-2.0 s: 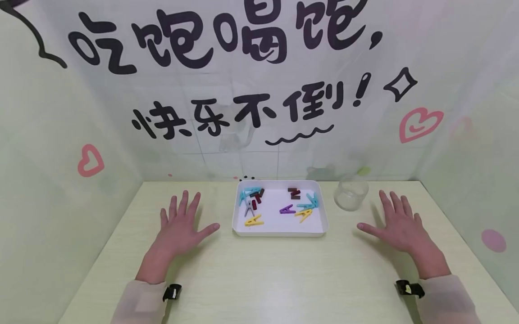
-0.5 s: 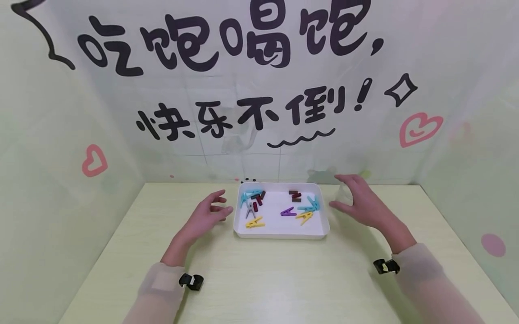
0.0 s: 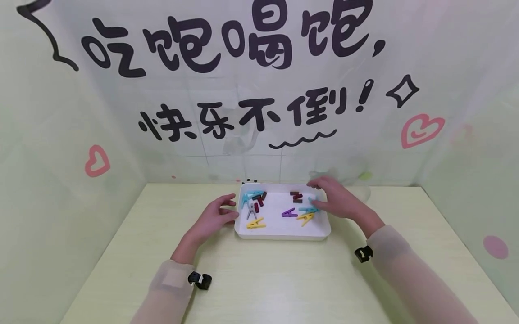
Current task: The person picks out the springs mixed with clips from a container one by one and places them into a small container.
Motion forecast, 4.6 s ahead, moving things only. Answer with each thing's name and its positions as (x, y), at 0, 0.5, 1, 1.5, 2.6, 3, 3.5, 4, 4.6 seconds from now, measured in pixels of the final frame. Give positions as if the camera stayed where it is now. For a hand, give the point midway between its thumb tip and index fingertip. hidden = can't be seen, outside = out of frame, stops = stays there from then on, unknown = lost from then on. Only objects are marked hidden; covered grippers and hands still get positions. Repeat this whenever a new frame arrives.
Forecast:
brown spring: (298, 201) (298, 201) (298, 201) (298, 201) (325, 185) (344, 183) (356, 187) (343, 209) (343, 209)
right hand: (303, 194) (293, 198) (291, 203) (290, 204) (318, 188) (337, 187) (349, 190) (340, 183) (320, 182)

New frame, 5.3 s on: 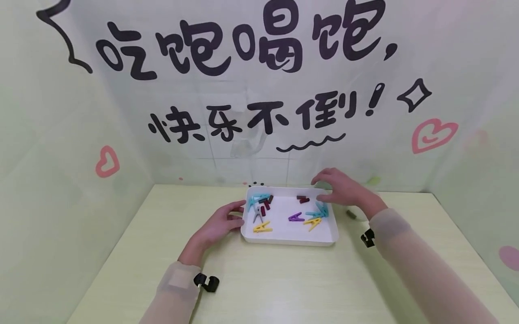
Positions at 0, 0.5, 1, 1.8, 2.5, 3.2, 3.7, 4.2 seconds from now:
dark red spring: (304, 201) (304, 201) (304, 200) (307, 202) (317, 195) (339, 189) (359, 188) (362, 206)
right hand: (307, 192) (300, 199) (296, 203) (300, 205) (311, 198) (332, 192) (353, 191) (355, 189)

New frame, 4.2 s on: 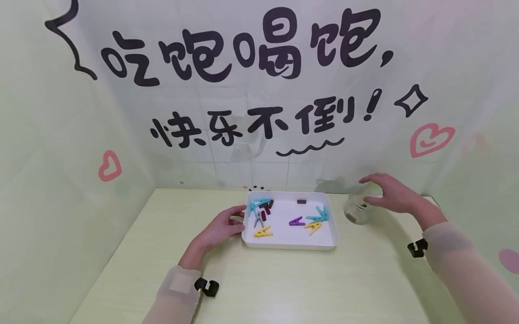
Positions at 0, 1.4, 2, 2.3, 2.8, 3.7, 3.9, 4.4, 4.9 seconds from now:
brown spring: (302, 202) (302, 202) (302, 202) (302, 201) (303, 202) (308, 198) (308, 196) (314, 194) (331, 192)
right hand: (354, 192) (300, 198) (296, 204) (296, 205) (296, 206) (300, 202) (300, 199) (306, 196) (323, 194)

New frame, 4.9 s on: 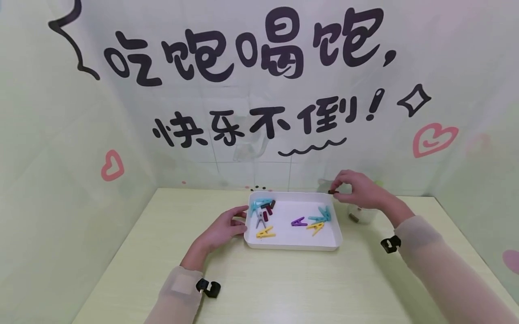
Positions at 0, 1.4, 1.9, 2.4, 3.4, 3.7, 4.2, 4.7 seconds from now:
brown spring: (333, 192) (360, 206) (360, 206) (360, 206) hidden hidden hidden hidden
right hand: (325, 194) (363, 199) (348, 190) (324, 186) (274, 199) (269, 204) (266, 208) (272, 210)

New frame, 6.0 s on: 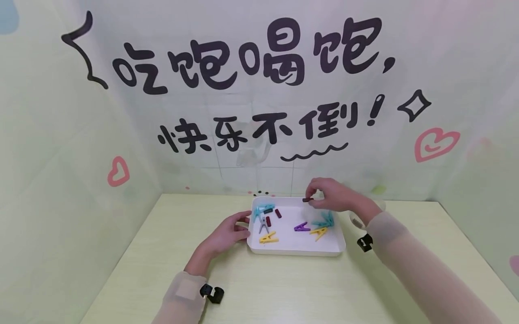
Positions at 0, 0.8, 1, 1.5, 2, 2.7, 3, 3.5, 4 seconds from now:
brown spring: (308, 200) (337, 192) (348, 192) (367, 195) (365, 213) hidden hidden hidden hidden
right hand: (300, 202) (331, 194) (340, 194) (360, 198) (364, 200) (339, 190) (319, 191) (293, 196) (278, 204)

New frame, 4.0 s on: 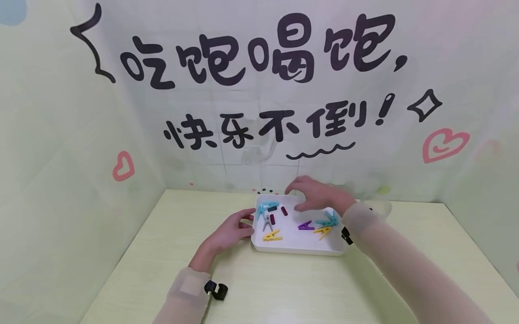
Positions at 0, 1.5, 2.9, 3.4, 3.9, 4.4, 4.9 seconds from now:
dark red spring: (284, 211) (285, 210) (322, 202) (347, 200) (372, 199) (371, 214) hidden
right hand: (282, 202) (276, 213) (313, 203) (339, 202) (364, 201) (368, 200) (350, 192)

